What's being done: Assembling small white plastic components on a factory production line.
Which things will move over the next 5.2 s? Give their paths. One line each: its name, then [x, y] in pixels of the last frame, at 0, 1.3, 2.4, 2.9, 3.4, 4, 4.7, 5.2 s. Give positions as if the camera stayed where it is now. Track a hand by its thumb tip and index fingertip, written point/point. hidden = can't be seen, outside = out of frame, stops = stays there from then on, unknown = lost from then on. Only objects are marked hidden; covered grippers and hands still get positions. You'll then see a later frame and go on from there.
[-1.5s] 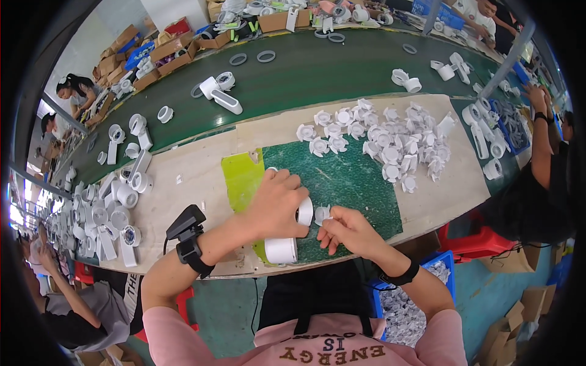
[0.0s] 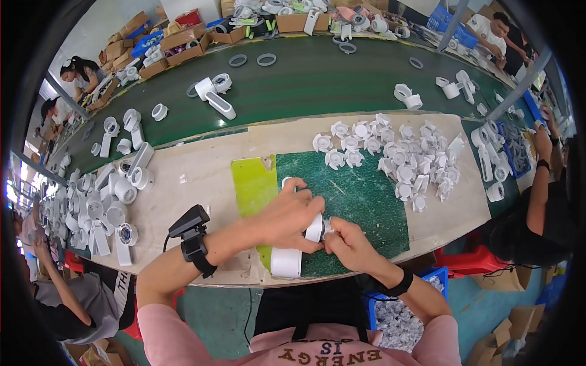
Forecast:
white handheld fan housing: [288, 252] [271, 99] [225, 96] stops
white handheld fan housing: [449, 88] [449, 88] [449, 88] [449, 88] [449, 88] [449, 88] [449, 88] [416, 82]
pile of white fan blades: [403, 156] [403, 156] [403, 156] [399, 158] [406, 162] [402, 163] [407, 163] [412, 165]
flat white plastic cover: [455, 147] [455, 147] [472, 159] stops
left hand: [317, 243]/[314, 214] [262, 88]/[251, 71] [314, 129]/[300, 114] [356, 140]/[343, 118] [393, 132]/[382, 120] [370, 152]/[358, 123] [356, 193]/[356, 153] [291, 258]/[298, 223]
right hand: [325, 237]/[329, 242] [468, 178]/[468, 182] [467, 183]/[472, 173] [430, 124]/[433, 118] [429, 135]/[428, 137] [413, 134]/[410, 123] [414, 192]/[408, 166] [416, 89]/[424, 72]

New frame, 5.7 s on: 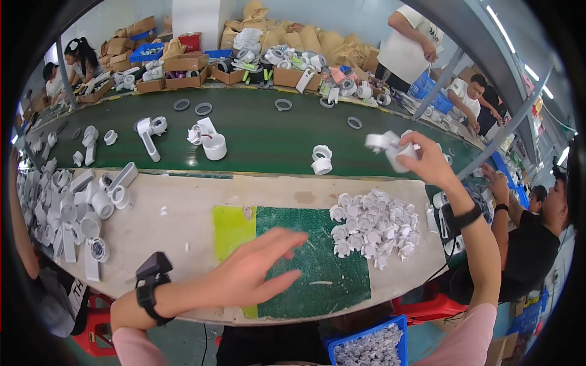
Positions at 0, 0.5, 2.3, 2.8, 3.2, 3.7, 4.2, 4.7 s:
white handheld fan housing: [394, 149] [294, 275] [310, 269] [301, 269] [298, 273] [286, 276] [285, 275] [322, 237]
small white fan blade: hidden hidden [314, 260] [312, 262] [315, 267] [325, 272] hidden hidden
left hand: [295, 278]/[306, 237] [263, 289]/[262, 261] [302, 237]/[306, 257] [303, 239]/[300, 253] [312, 250]/[309, 250] [317, 254]/[313, 254] [314, 262]/[309, 258] [314, 223]/[305, 214]
right hand: [402, 160]/[403, 146] [283, 293]/[280, 275] [332, 257]/[335, 255] [311, 267]/[319, 265] [321, 262]/[314, 270] [331, 268]/[320, 275] [325, 268]/[316, 281] [338, 248]/[337, 255]

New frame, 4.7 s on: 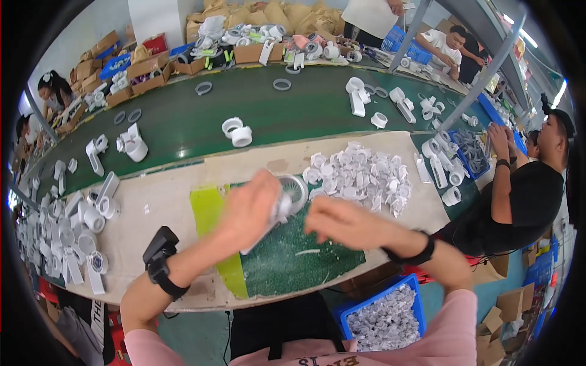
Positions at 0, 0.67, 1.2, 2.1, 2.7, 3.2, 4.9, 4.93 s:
white handheld fan housing: [279, 203] [270, 105] [210, 114] stops
white handheld fan housing: [357, 94] [356, 94] [302, 199] [277, 228] [272, 228] [274, 226] [281, 208] [279, 203]
small white fan blade: hidden hidden hidden [328, 211] [320, 219] [308, 224] hidden hidden
left hand: [280, 191]/[272, 183] [265, 115]/[253, 112] [296, 227]/[285, 194] [289, 237]/[282, 209] [284, 236]/[287, 211] [289, 237]/[291, 215] [296, 224]/[294, 201] [293, 219]/[291, 195]
right hand: [315, 214]/[317, 222] [354, 111]/[368, 108] [317, 240]/[338, 227] [328, 223]/[326, 203] [319, 232]/[319, 210] [311, 232]/[305, 212] [325, 226]/[317, 195] [328, 228]/[320, 198]

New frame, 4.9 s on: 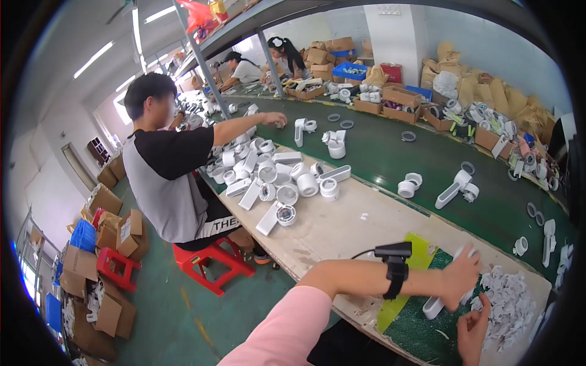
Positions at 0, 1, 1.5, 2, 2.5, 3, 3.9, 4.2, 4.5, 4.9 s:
white handheld fan housing: [452, 284] [478, 190] stops
white handheld fan housing: [548, 241] [548, 241] [548, 241] [548, 241] [548, 241] [548, 241] [548, 241] [548, 241] [548, 241] [529, 222]
left hand: [451, 302]/[463, 284] [293, 362]/[289, 360] outside outside outside outside outside outside outside [380, 300]/[384, 299]
right hand: [462, 326]/[476, 300] outside outside outside outside outside outside outside outside [517, 242]/[526, 245]

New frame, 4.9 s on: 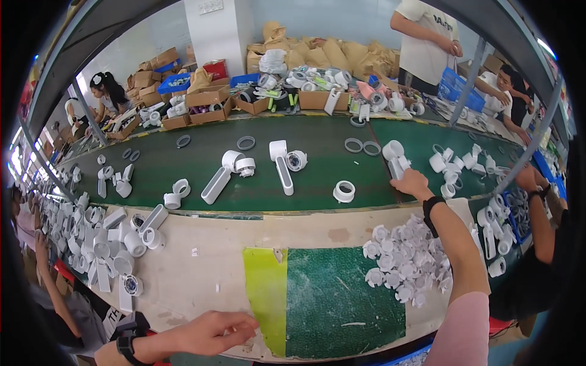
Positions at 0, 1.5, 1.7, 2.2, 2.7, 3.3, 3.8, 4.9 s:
white handheld fan housing: [396, 160] [337, 284] [335, 284] [339, 289] [334, 298] [332, 292] [332, 294] [317, 303]
small white fan blade: hidden [406, 264] [413, 262] [377, 280] [357, 285] [371, 276] [371, 276] [348, 286]
left hand: [249, 335]/[256, 328] [341, 294]/[355, 268] [344, 294]/[352, 264] [344, 292]/[343, 267] [341, 300]/[336, 276] [352, 297]/[347, 275] [351, 297]/[348, 278] [322, 305]/[308, 276]
right hand: [392, 182]/[406, 178] [401, 271]/[414, 255] [409, 268]/[422, 258] [386, 283]/[385, 297] [366, 289]/[369, 293] [373, 280]/[377, 287] [375, 281]/[381, 285] [360, 287]/[366, 287]

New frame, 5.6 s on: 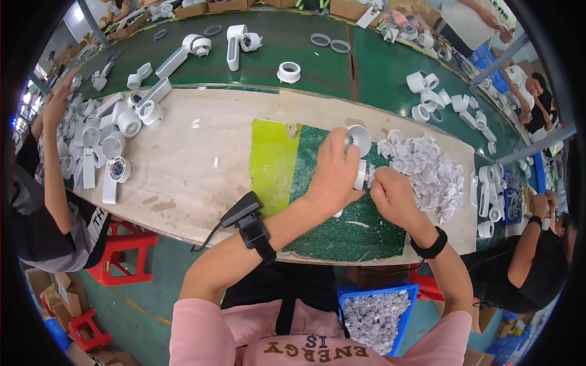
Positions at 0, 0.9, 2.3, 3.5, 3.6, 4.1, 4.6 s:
white handheld fan housing: [353, 167] [352, 161] [311, 66] [315, 55] stops
white handheld fan housing: [420, 83] [420, 83] [409, 77] [327, 185] [329, 187] [349, 193] [353, 196]
small white fan blade: [370, 176] [369, 176] [330, 64] hidden hidden hidden hidden
small white fan blade: hidden hidden hidden [411, 200] [410, 203] [414, 211] [363, 223]
left hand: [360, 187]/[357, 145] [367, 187]/[379, 137] [319, 77]/[315, 43] [316, 173]/[331, 205] [318, 175]/[333, 206] [341, 187]/[348, 223] [353, 197]/[355, 225]
right hand: [375, 183]/[381, 187] [373, 185]/[379, 185] [422, 101]/[428, 88] [385, 218]/[401, 206] [395, 218]/[410, 207] [402, 221]/[415, 200] [357, 233]/[367, 241]

